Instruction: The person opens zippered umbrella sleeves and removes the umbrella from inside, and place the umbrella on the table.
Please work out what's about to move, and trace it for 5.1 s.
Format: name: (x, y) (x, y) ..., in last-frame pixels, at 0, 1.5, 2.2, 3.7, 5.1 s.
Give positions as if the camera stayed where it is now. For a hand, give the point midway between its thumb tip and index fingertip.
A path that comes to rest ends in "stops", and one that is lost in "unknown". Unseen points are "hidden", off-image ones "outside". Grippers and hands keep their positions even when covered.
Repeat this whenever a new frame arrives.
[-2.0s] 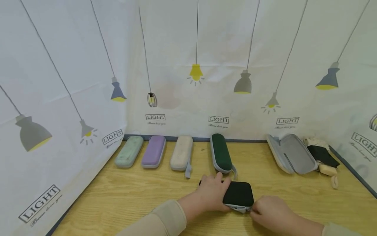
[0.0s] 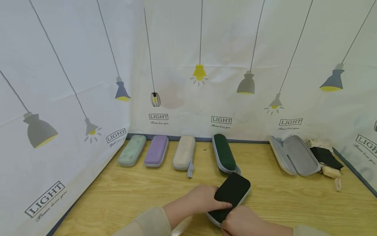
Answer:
left hand: (223, 196) (218, 197) (217, 195) (213, 184) (209, 179)
right hand: (225, 230) (254, 203) (259, 202) (240, 190) (225, 175)

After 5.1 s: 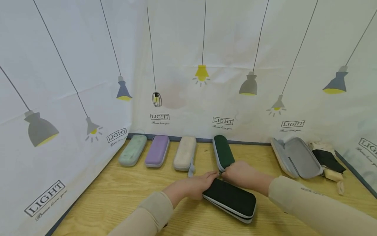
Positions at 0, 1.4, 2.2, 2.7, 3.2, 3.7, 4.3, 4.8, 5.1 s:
black zippered umbrella case: (229, 200) (234, 200) (236, 192) (236, 192) (234, 192) (234, 197) (241, 201) (243, 202) (249, 199)
black folded umbrella: hidden hidden (231, 199) (230, 198) (234, 195) (252, 177) (263, 180) (264, 183) (270, 182)
left hand: (210, 181) (218, 179) (216, 169) (217, 169) (216, 170) (215, 173) (217, 174) (216, 184) (222, 180)
right hand: (226, 176) (242, 192) (234, 199) (232, 197) (239, 191) (259, 178) (266, 181) (265, 182) (271, 182)

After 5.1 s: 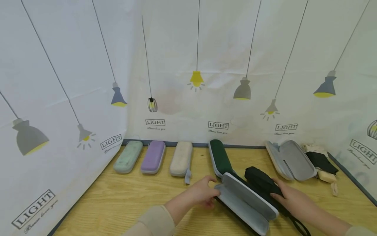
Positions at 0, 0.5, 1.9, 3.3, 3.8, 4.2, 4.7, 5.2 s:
black zippered umbrella case: (246, 203) (256, 204) (256, 204) (240, 162) stops
black folded umbrella: (266, 186) (277, 191) (270, 182) (260, 153) (260, 152) (261, 157) stops
dark green zippered umbrella case: (220, 159) (220, 159) (220, 158) (214, 159) (217, 159) (214, 160) (213, 167) (213, 179)
left hand: (218, 184) (228, 178) (231, 168) (219, 170) (224, 171) (219, 171) (212, 177) (211, 190)
right hand: (267, 185) (276, 193) (267, 218) (245, 174) (243, 171) (244, 170) (232, 187) (227, 203)

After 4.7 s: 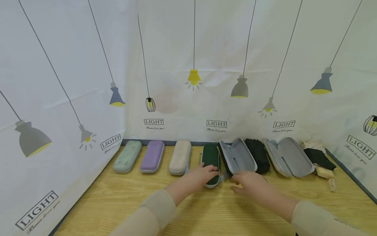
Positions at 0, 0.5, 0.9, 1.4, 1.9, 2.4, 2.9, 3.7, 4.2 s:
dark green zippered umbrella case: (211, 165) (212, 177) (211, 183) (212, 186) (213, 186) (217, 187) (222, 193) (221, 196) (222, 200)
left hand: (210, 175) (210, 188) (212, 195) (216, 199) (219, 198) (223, 195) (214, 187) (205, 192) (203, 191)
right hand: (230, 184) (225, 201) (224, 201) (230, 207) (229, 215) (231, 218) (252, 203) (252, 204) (250, 213)

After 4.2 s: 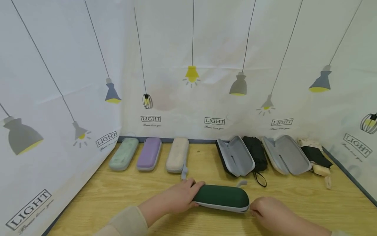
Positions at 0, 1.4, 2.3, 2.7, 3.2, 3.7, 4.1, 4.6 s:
dark green zippered umbrella case: (220, 198) (222, 197) (208, 203) (216, 211) (215, 197) (216, 196) (210, 198) (203, 193)
left hand: (201, 190) (205, 195) (211, 211) (206, 200) (202, 192) (207, 194) (198, 200) (193, 197)
right hand: (248, 211) (207, 212) (223, 214) (242, 208) (246, 202) (240, 207) (236, 206) (214, 201)

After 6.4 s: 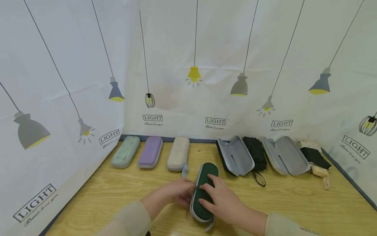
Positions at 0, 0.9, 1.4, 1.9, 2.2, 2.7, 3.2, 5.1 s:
dark green zippered umbrella case: (205, 192) (210, 194) (211, 193) (213, 192) (215, 193) (215, 190) (214, 188) (242, 208)
dark green folded umbrella: hidden (206, 191) (206, 191) (205, 191) (205, 191) (207, 191) (215, 187) (263, 197)
left hand: (198, 185) (198, 185) (198, 185) (197, 185) (198, 185) (199, 187) (199, 188) (227, 205)
right hand: (199, 191) (210, 191) (207, 189) (199, 189) (200, 186) (203, 188) (215, 180) (258, 214)

